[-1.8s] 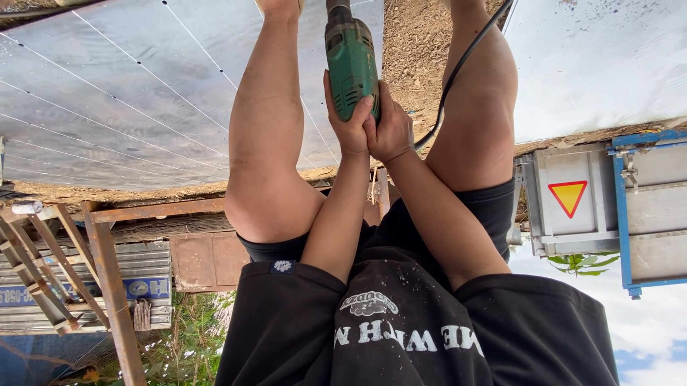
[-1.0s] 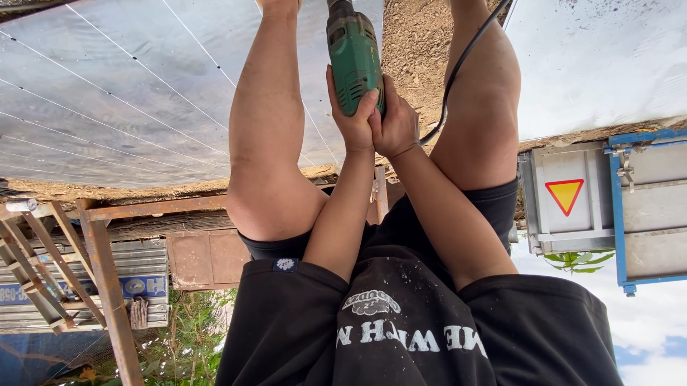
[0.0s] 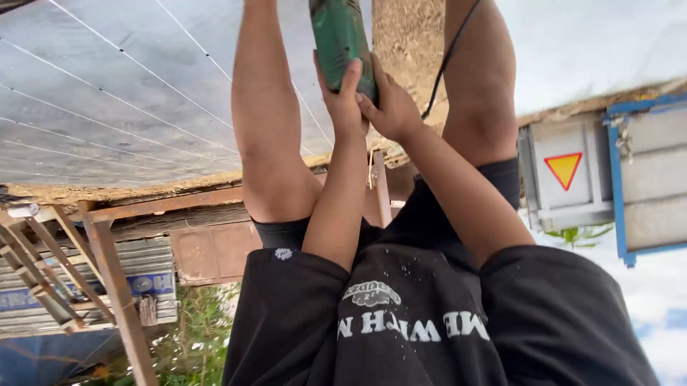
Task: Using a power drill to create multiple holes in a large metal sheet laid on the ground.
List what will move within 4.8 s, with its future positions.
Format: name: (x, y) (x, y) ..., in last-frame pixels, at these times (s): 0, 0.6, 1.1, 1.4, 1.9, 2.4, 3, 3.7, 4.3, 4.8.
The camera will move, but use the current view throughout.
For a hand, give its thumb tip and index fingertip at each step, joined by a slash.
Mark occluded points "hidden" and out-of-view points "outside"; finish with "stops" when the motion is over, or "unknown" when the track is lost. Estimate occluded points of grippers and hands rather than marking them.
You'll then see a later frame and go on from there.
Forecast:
green corded power drill: (340, 34) (346, 31) (352, 33) (354, 27) (341, 27) (340, 30) (315, 33) (325, 27) (338, 35) (336, 41)
left hand: (359, 58)/(316, 49) (388, 64)/(328, 49) (391, 76)/(332, 47) (385, 78)/(337, 32) (378, 66)/(323, 43) (364, 70)/(319, 38) (324, 68)/(290, 41) (337, 63)/(299, 39) (361, 69)/(312, 51) (368, 72)/(312, 53)
right hand: (352, 98)/(371, 54) (366, 110)/(373, 81) (370, 115)/(377, 96) (362, 114)/(368, 94) (355, 109)/(361, 88) (352, 113)/(357, 86) (326, 118)/(337, 82) (346, 115)/(350, 74) (359, 117)/(368, 67) (353, 127)/(364, 78)

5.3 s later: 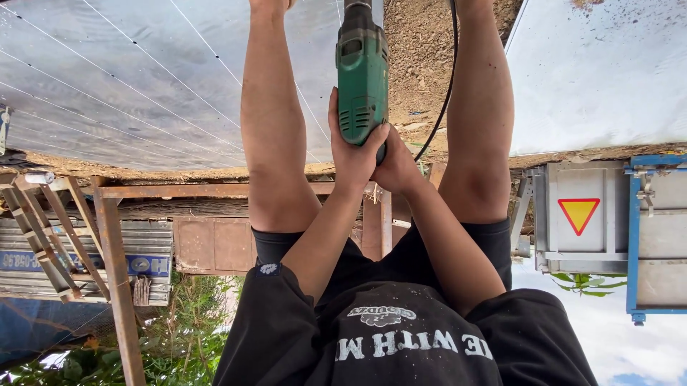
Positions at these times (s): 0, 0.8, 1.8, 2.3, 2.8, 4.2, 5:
green corded power drill: (362, 77) (337, 71) (333, 64) (336, 61) (338, 60) (316, 51) (359, 68)
left hand: (386, 127)/(332, 90) (362, 109)/(311, 89) (356, 104)/(313, 83) (358, 100)/(314, 79) (344, 103)/(324, 93) (316, 82)/(286, 60) (376, 98)/(336, 55)
right hand: (357, 163)/(370, 128) (346, 147)/(354, 129) (339, 144)/(350, 130) (344, 144)/(353, 126) (369, 142)/(373, 99) (344, 138)/(354, 91) (389, 159)/(394, 121)

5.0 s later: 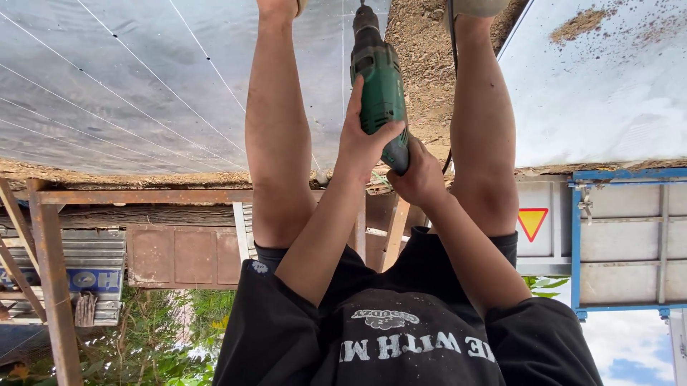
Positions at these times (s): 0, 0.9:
green corded power drill: (378, 86) (361, 70)
left hand: (406, 117)/(362, 72) (385, 106)/(349, 65)
right hand: (395, 173)/(402, 137) (380, 161)/(384, 129)

